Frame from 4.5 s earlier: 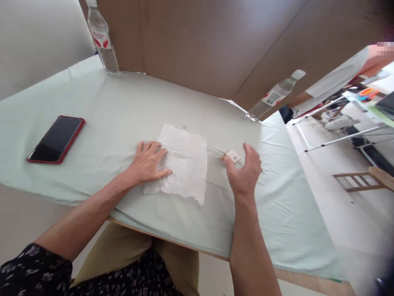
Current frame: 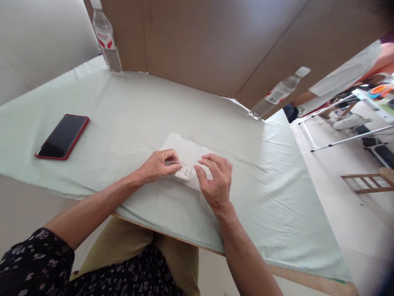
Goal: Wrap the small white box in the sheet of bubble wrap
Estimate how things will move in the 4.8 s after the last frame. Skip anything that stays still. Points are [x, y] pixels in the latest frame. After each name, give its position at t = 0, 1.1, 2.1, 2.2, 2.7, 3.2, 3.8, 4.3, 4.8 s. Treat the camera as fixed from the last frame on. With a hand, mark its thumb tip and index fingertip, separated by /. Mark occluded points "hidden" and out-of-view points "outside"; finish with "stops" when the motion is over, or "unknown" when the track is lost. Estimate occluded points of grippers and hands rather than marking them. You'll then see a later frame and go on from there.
left hand: [179, 166]/[177, 166] [167, 163]/[158, 156] [178, 172]/[182, 171] [179, 171]/[183, 170] [180, 175]/[183, 173] [181, 175]/[183, 176] [184, 172]/[176, 171] [189, 174]/[179, 174] [180, 174]/[179, 173]
right hand: [197, 165]/[197, 164] [180, 176]/[177, 170] [183, 179]/[184, 172] [195, 178]/[197, 171] [198, 171]/[210, 158] [191, 164]/[203, 149] [188, 184]/[188, 156] [194, 170]/[188, 148] [199, 156]/[201, 148]

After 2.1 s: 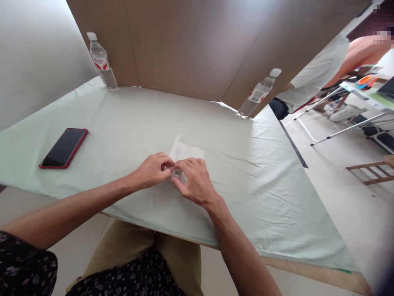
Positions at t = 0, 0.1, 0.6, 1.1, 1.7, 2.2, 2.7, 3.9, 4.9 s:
sheet of bubble wrap: [185, 159] [185, 161] [184, 162] [181, 159] [172, 155] [173, 156] [175, 159] [177, 160] [177, 174]
left hand: [168, 171]/[173, 169] [170, 170]/[173, 169] [171, 173]/[174, 172] [172, 173]/[174, 174] [174, 170]/[166, 170] [178, 172]/[170, 172] [171, 173]/[170, 172] stops
right hand: [173, 177]/[174, 170] [183, 174]/[185, 167] [188, 169]/[200, 156] [180, 162]/[191, 149] [178, 180]/[175, 154] [182, 167]/[176, 148] [187, 155]/[191, 148] [177, 153]/[181, 153] [178, 183]/[177, 174]

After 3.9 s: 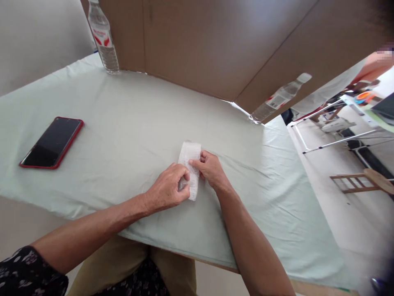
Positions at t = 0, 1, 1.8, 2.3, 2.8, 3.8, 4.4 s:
sheet of bubble wrap: [190, 169] [191, 187] [187, 177] [188, 173] [188, 175] [187, 179] [186, 180]
left hand: [184, 185]/[188, 182] [183, 185]/[188, 175] [187, 179]/[187, 169] [184, 178]/[183, 172] [186, 183]/[187, 181] [187, 181]/[184, 176] [186, 185]/[184, 155]
right hand: [190, 160]/[193, 159] [192, 198]/[192, 188] [193, 176]/[191, 167] [190, 185]/[192, 172] [188, 184]/[182, 179] [194, 177]/[188, 177] [190, 185]/[188, 176]

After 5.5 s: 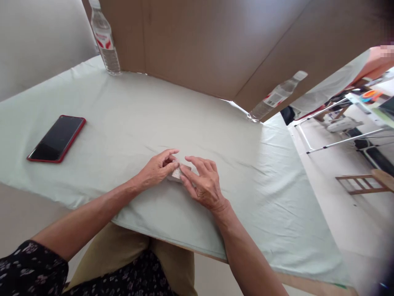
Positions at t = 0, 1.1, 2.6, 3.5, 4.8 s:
small white box: hidden [181, 166] hidden [189, 179] [189, 179]
sheet of bubble wrap: [177, 172] [181, 167] [185, 167] [190, 165] [183, 169]
left hand: [180, 163]/[180, 152] [180, 178]/[181, 148] [181, 163]/[181, 156] [168, 152]/[166, 144] [170, 185]/[179, 158]
right hand: [183, 176]/[179, 170] [182, 178]/[189, 151] [214, 153]/[212, 150] [219, 159]/[215, 154] [191, 190]/[191, 164]

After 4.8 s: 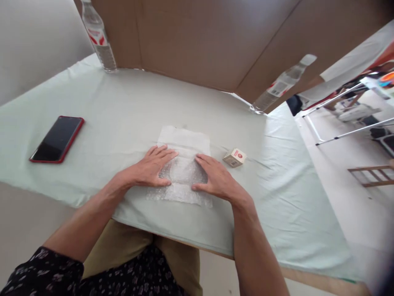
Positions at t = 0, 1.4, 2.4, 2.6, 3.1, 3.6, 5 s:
small white box: [235, 158] [236, 158] [185, 164] [186, 164] [186, 165] [186, 165] [185, 170]
sheet of bubble wrap: [182, 165] [182, 165] [182, 165] [182, 165] [182, 165] [184, 162] [185, 156]
left hand: [171, 182]/[179, 155] [172, 181]/[179, 154] [172, 177]/[179, 150] [173, 177]/[179, 150] [173, 168]/[178, 153] [178, 176]/[176, 168] [187, 166]/[179, 166]
right hand: [192, 186]/[191, 160] [221, 160]/[230, 143] [189, 170]/[187, 158] [190, 171]/[191, 158] [193, 185]/[191, 191] [194, 192]/[193, 198] [193, 170]/[190, 169]

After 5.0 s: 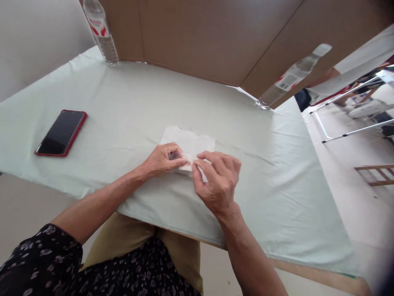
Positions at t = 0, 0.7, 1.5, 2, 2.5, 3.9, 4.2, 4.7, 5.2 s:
sheet of bubble wrap: [187, 150] [185, 151] [194, 151] [197, 157] [196, 157] [188, 155] [188, 154] [193, 150] [190, 168]
left hand: [189, 161]/[181, 161] [166, 153]/[158, 145] [181, 158]/[181, 158] [185, 164]/[188, 162] [185, 164]/[190, 162] [186, 165]/[192, 155] [186, 165]/[192, 160] [186, 164]/[190, 160] [185, 166]/[185, 160]
right hand: [195, 165]/[192, 164] [182, 168]/[178, 158] [182, 169]/[181, 155] [217, 164]/[219, 155] [201, 163]/[214, 148] [193, 152]/[193, 137] [199, 148]/[206, 138] [189, 145]/[189, 147] [190, 176]/[185, 163]

